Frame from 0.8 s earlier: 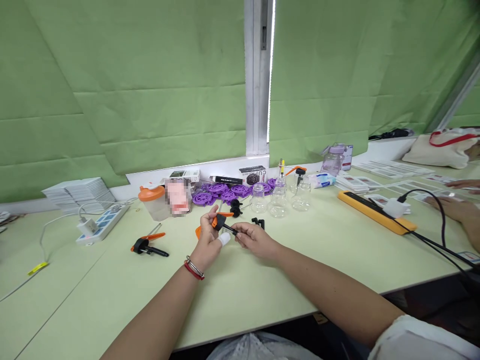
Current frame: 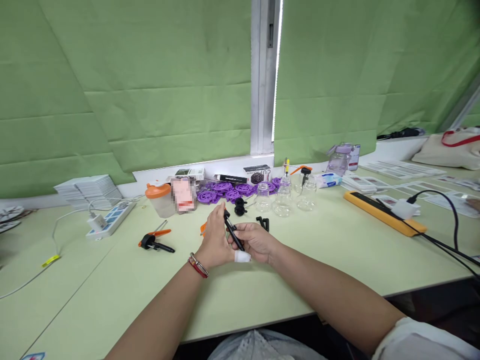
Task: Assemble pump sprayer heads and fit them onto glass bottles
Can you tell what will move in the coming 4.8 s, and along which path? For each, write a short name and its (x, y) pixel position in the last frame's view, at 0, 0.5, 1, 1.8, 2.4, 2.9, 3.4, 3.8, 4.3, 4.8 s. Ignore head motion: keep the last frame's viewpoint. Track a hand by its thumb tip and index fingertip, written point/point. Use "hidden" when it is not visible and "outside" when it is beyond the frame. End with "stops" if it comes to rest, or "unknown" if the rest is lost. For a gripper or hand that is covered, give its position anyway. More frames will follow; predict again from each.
black pump head with orange lever: (227, 216) (225, 219) (225, 228) (230, 247) (229, 248) stops
left hand: (244, 254)/(225, 201) (242, 247)/(226, 203) (228, 229)/(225, 211) (229, 226)/(235, 232) (230, 227)/(237, 233) (230, 225)/(240, 241) (231, 226)/(237, 237) (232, 227)/(239, 240) stops
right hand: (231, 233)/(232, 234) (230, 229)/(229, 226) (250, 219)/(248, 215) (251, 233)/(247, 233) (254, 231)/(249, 234) (254, 230)/(251, 233) (238, 233)/(236, 231) (233, 235)/(233, 236) (233, 240)/(233, 241) (233, 240)/(233, 242)

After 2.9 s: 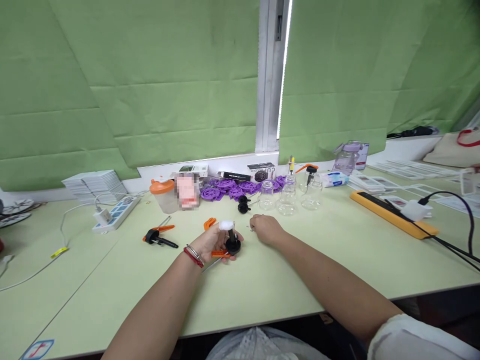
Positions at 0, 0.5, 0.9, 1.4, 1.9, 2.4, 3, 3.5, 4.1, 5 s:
right hand: (257, 228)/(253, 230) (241, 230)/(239, 228) (236, 233)/(236, 233) (237, 238)/(236, 238) (236, 238)/(236, 239) (234, 239)/(236, 241) (232, 242)/(237, 240) (234, 245)/(236, 239) (236, 243)/(238, 239) (238, 243)/(239, 239)

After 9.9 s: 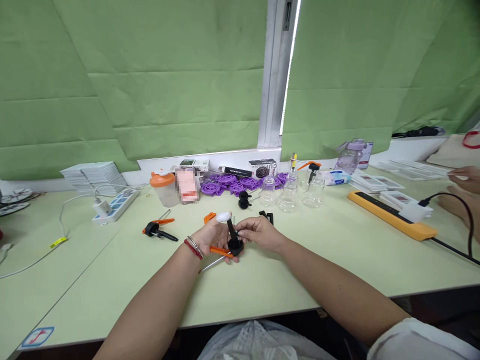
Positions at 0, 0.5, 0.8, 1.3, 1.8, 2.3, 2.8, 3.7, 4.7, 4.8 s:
black pump head with orange lever: (235, 246) (236, 245) (236, 246) (236, 246) (237, 246) (237, 246) (236, 246) (236, 220) stops
black plastic nozzle piece: (231, 229) (232, 229) (232, 229) (232, 230) (232, 230) (233, 230) (233, 231) hidden (241, 228) (241, 228)
left hand: (230, 212)/(244, 238) (233, 215)/(246, 232) (233, 215)/(243, 232) (234, 215)/(244, 233) (234, 215)/(242, 234) (235, 216)/(242, 234) (235, 216)/(243, 235) (239, 225)/(237, 211) (249, 237)/(239, 213) (249, 237)/(239, 213)
right hand: (237, 235)/(234, 231) (239, 238)/(235, 232) (239, 238)/(237, 234) (240, 239)/(237, 235) (240, 239)/(236, 235) (240, 239)/(236, 235) (240, 240)/(236, 236) (245, 222)/(246, 216) (245, 224)/(243, 227) (245, 224)/(243, 227)

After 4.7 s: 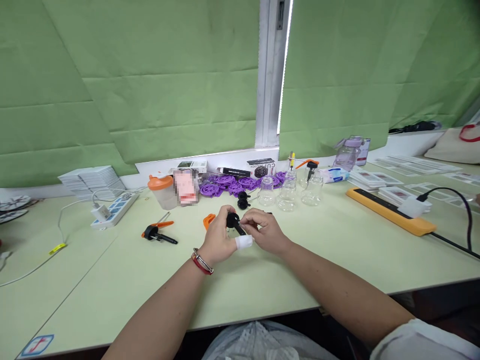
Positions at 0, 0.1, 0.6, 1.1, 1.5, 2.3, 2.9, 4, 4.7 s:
black pump head with orange lever: (233, 220) (232, 220) (232, 222) (232, 222) (231, 222) (231, 221) (228, 206) (174, 221) (176, 221)
black plastic nozzle piece: (240, 229) (239, 229) (238, 231) (237, 231) (237, 231) (238, 230) (234, 221) (188, 228) (188, 228)
left hand: (248, 238)/(237, 214) (248, 237)/(237, 215) (248, 238)/(238, 217) (247, 238)/(237, 217) (248, 238)/(237, 217) (247, 236)/(237, 217) (246, 235)/(229, 197) (174, 223)/(172, 218) (175, 220)/(172, 214)
right hand: (244, 225)/(242, 228) (244, 225)/(242, 228) (243, 224)/(240, 228) (244, 225)/(241, 229) (244, 225)/(241, 230) (243, 225)/(242, 229) (241, 229)/(246, 237) (258, 214)/(255, 215) (246, 205)/(250, 211)

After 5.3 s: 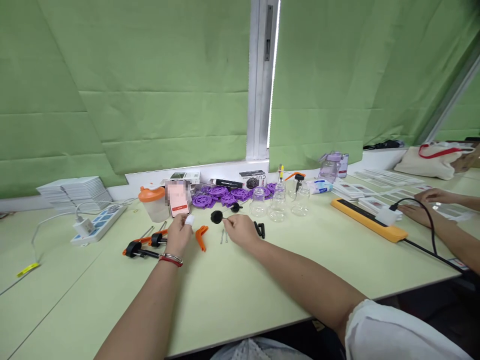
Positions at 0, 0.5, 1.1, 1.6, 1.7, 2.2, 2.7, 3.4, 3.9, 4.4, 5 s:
black pump head with metal tube: (217, 217) (180, 224) (182, 225) (213, 230) (213, 230) (221, 233) (224, 237) (207, 228) (207, 230) (220, 236) (224, 241)
orange plastic lever: (202, 235) (202, 233) (212, 224) (242, 211) (240, 215) (233, 226) (233, 231) (214, 220) (213, 221) (228, 228) (231, 234)
thin metal bolt: (227, 238) (227, 238) (227, 238) (227, 238) (227, 238) (227, 238) (227, 238) (227, 238) (224, 233) (221, 217) (221, 226)
left hand: (192, 218)/(192, 218) (186, 217)/(181, 218) (185, 215)/(183, 216) (221, 228)/(219, 222) (221, 228)/(219, 222) (230, 240)/(225, 220) (225, 230)/(228, 221) (205, 219)/(206, 216) (206, 220)/(210, 219) (220, 225)/(226, 222) (218, 220)/(229, 229)
right hand: (225, 220)/(228, 231) (203, 247)/(209, 247) (220, 230)/(220, 235) (248, 225)/(250, 229) (248, 226)/(250, 230) (242, 235)/(246, 241) (241, 237)/(244, 244) (228, 248)/(227, 250) (227, 245)/(227, 249) (221, 211)/(224, 210) (221, 220)/(224, 219)

